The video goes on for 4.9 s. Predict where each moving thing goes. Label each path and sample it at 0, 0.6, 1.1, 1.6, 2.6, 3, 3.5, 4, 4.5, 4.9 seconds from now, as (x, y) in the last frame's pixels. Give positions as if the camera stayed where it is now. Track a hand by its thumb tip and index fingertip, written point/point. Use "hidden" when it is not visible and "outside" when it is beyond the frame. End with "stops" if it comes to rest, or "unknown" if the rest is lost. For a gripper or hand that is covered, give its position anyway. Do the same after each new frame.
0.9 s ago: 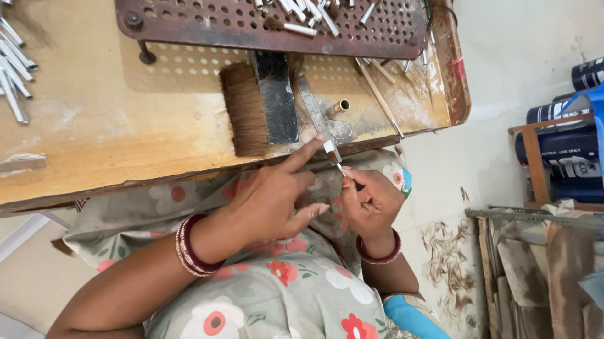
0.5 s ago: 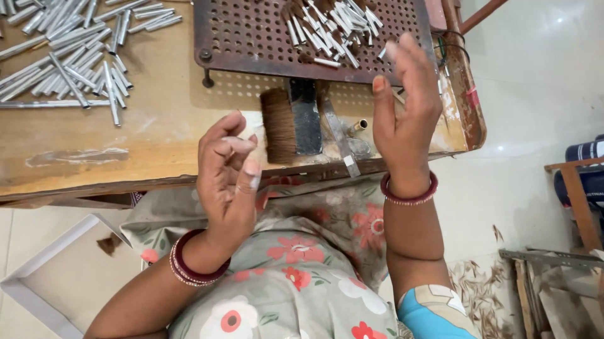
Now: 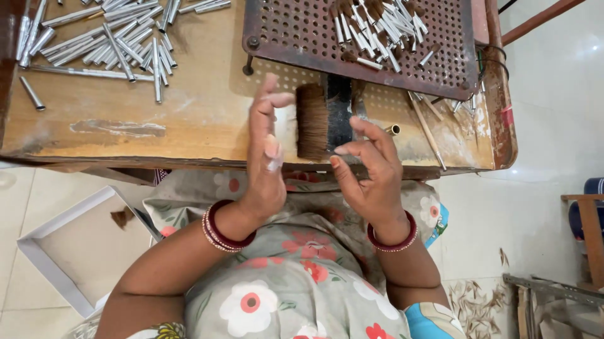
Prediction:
small brass tube: (392, 131) (392, 131) (392, 131) (392, 131) (398, 131) (400, 131) (404, 137) (397, 130) (393, 132) (392, 127)
small tuft of brown bristles: hidden (305, 143) (341, 156) (362, 148) (399, 133) hidden hidden hidden hidden (395, 163)
left hand: (274, 144)/(285, 100) (302, 153)/(301, 138) (320, 156)/(313, 144) (357, 175)/(347, 180) (376, 148)/(407, 102) (332, 103)/(321, 87) (294, 101)/(278, 99) (292, 105)/(279, 101) (296, 107)/(284, 100) (375, 161)/(373, 146)
right hand: (336, 155)/(345, 146) (314, 143)/(319, 138) (350, 159)/(358, 152) (358, 184)/(362, 174) (386, 150)/(403, 124) (390, 136)/(413, 110) (383, 135)/(399, 131) (377, 133)/(394, 134) (394, 124)/(399, 126) (420, 167)/(410, 163)

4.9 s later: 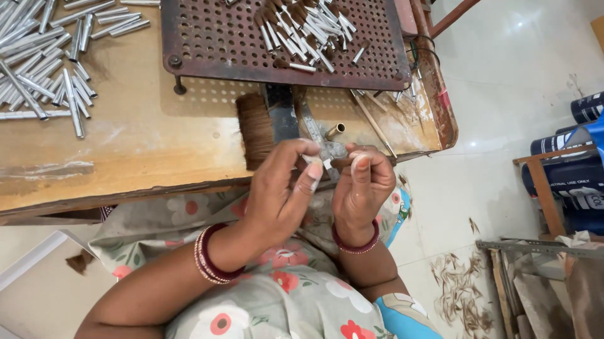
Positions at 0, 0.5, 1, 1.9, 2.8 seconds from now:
small tuft of brown bristles: (342, 163) (344, 169) (346, 175) hidden hidden
left hand: (316, 166)/(314, 151) (321, 176)/(316, 184) (248, 143)/(234, 149) (135, 45)/(115, 44) (298, 182)/(299, 170)
right hand: (364, 163)/(356, 160) (328, 194)/(331, 171) (353, 177)/(355, 169) (353, 174)/(355, 169) (338, 178)/(330, 171)

